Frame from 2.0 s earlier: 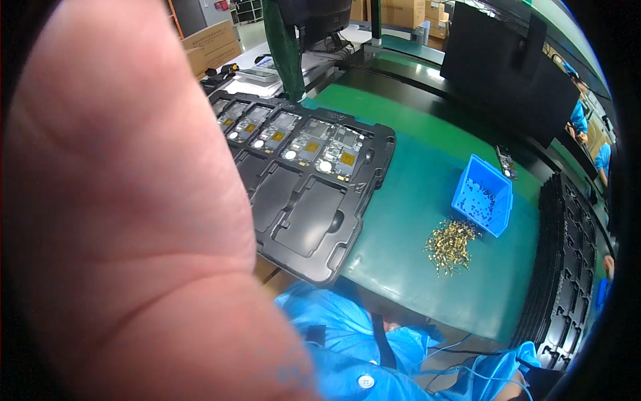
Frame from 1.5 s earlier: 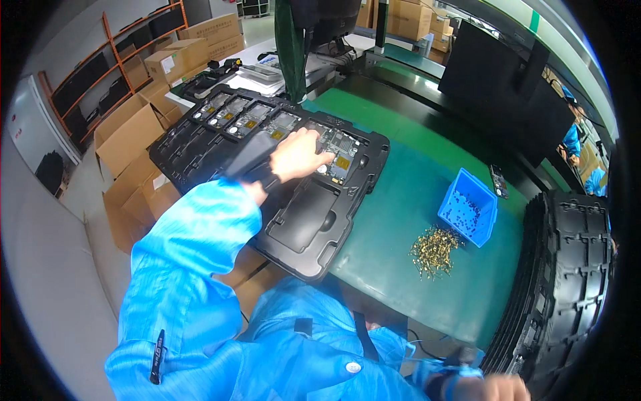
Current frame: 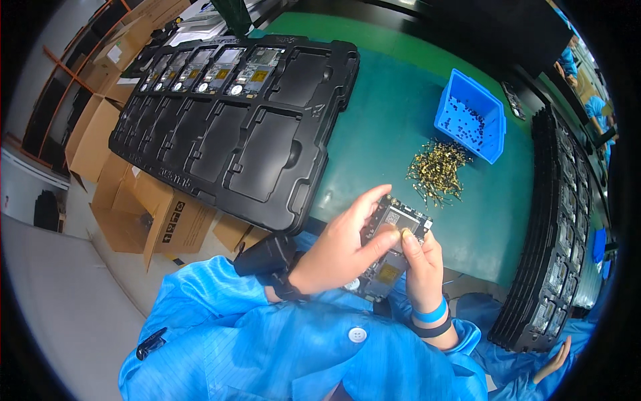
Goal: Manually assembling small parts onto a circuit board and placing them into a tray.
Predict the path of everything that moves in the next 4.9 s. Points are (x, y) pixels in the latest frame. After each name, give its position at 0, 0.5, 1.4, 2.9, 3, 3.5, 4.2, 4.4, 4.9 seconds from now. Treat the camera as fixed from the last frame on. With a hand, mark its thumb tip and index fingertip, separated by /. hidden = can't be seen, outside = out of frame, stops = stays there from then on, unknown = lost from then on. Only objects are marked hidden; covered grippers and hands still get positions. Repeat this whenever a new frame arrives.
dark circuit board: (388, 251) (417, 229) (419, 245) (406, 218) (407, 220) (376, 265) (365, 267) (359, 267) (359, 260)
left hand: (393, 239)/(385, 189) (377, 238)/(385, 212) (363, 264)/(394, 243) (368, 240)/(372, 207) (366, 238)/(370, 206) (389, 246)/(392, 230) (384, 257)/(380, 247) (378, 254)/(375, 246) (379, 248)/(377, 240)
right hand: (406, 238)/(395, 221) (439, 226)/(433, 206) (445, 232)/(434, 199) (439, 243)/(430, 230) (438, 244)/(429, 231) (405, 255)/(394, 251) (439, 203)/(444, 197) (435, 196)/(439, 193) (450, 186)/(453, 183)

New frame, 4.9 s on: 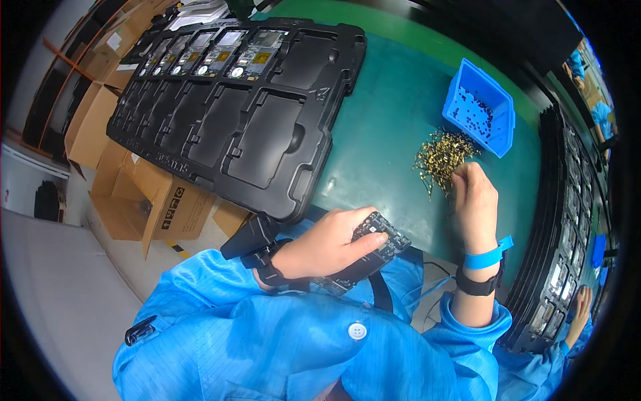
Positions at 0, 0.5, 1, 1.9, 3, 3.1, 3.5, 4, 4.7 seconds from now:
dark circuit board: (364, 254) (369, 252) (364, 269) (368, 272) (367, 272) (367, 271) (368, 271) (373, 272) (374, 278)
short black cable with gold connectors: hidden (456, 183) (445, 202) (418, 241) (406, 241) (406, 239) (405, 243) (405, 238) (398, 242)
left hand: (383, 240)/(381, 231) (390, 227)/(395, 204) (385, 243)/(398, 236) (398, 256)/(406, 246) (396, 255)/(401, 247) (396, 253)/(402, 247) (396, 254)/(402, 249) (392, 264)/(392, 235) (393, 260)/(378, 253)
right hand: (457, 178)/(461, 175) (456, 187)/(461, 182) (491, 207)/(491, 204) (422, 237)/(437, 229) (409, 243)/(423, 231) (408, 243)/(422, 227) (403, 245)/(410, 240) (405, 246)/(409, 244) (399, 247)/(404, 244)

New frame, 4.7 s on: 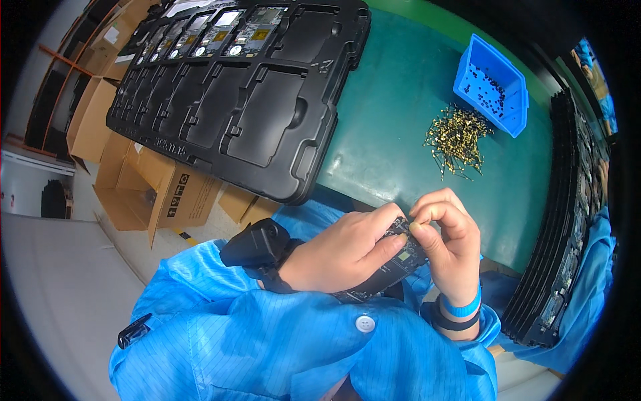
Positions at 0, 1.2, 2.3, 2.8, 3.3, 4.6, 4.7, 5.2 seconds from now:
dark circuit board: (384, 263) (384, 264) (393, 269) stops
short black cable with gold connectors: (410, 224) (408, 225) (411, 242) stops
left hand: (405, 243)/(389, 235) (403, 243)/(388, 233) (402, 260)/(399, 237) (403, 261)/(398, 241) (403, 263)/(398, 243) (402, 261)/(401, 239) (403, 261)/(400, 241) (408, 256)/(388, 248)
right hand: (410, 229)/(417, 225) (410, 230)/(417, 225) (415, 248)/(422, 240) (416, 250)/(421, 243) (415, 252)/(422, 244) (416, 249)/(426, 243) stops

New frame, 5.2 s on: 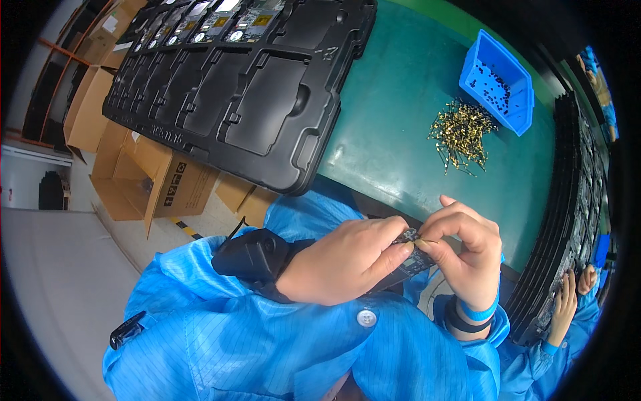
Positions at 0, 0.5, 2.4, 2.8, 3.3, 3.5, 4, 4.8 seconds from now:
dark circuit board: (395, 268) (395, 268) (399, 271) (397, 273) (393, 262) (393, 263) (387, 251) (366, 231)
short black cable with gold connectors: (416, 241) (415, 242) (416, 252) (414, 253) (418, 227) (418, 225) (414, 200) (435, 204)
left hand: (410, 252)/(390, 243) (406, 255)/(395, 244) (407, 263)/(400, 250) (407, 264)/(400, 249) (408, 247)/(401, 234) (408, 249)/(401, 234) (400, 222)/(403, 200) (395, 227)/(401, 204)
right hand: (420, 243)/(429, 240) (419, 245)/(428, 239) (422, 257)/(426, 250) (423, 256)/(427, 250) (422, 233)/(428, 228) (419, 231)/(424, 226) (405, 261)/(413, 227) (425, 231)/(446, 192)

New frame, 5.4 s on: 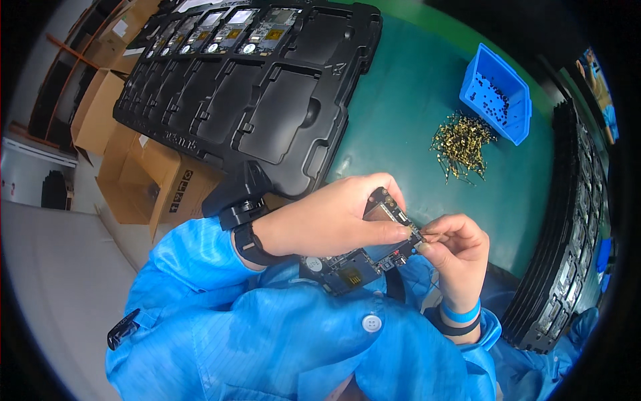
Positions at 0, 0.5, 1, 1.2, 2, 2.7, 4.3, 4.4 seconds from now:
dark circuit board: (364, 246) (366, 254) (368, 253) (369, 253) (369, 257) (372, 260) stops
short black cable with gold connectors: (432, 235) (423, 239) (434, 243) (434, 243) (426, 246) (422, 259) stops
left hand: (400, 238)/(395, 216) (409, 246)/(402, 225) (410, 247)/(403, 224) (410, 247)/(403, 225) (410, 249)/(401, 230) (409, 257)/(409, 240) (410, 260)/(403, 243) (411, 260)/(403, 243)
right hand: (417, 251)/(427, 229) (423, 250)/(426, 240) (447, 231)/(437, 226) (437, 239)/(431, 234) (429, 250)/(428, 243) (427, 264)/(425, 255) stops

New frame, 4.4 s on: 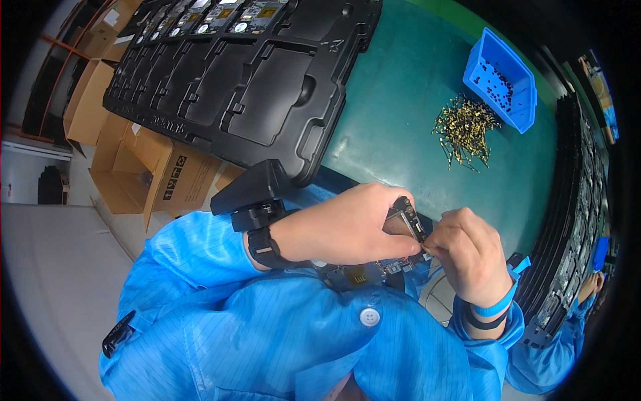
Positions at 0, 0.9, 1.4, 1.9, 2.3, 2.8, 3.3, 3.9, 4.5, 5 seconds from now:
right hand: (429, 255)/(432, 242) (432, 245)/(437, 240) (433, 244)/(438, 237) (432, 244)/(438, 237) (433, 242)/(437, 235) (434, 241)/(438, 236) (434, 241)/(438, 236) (436, 244)/(440, 237) stops

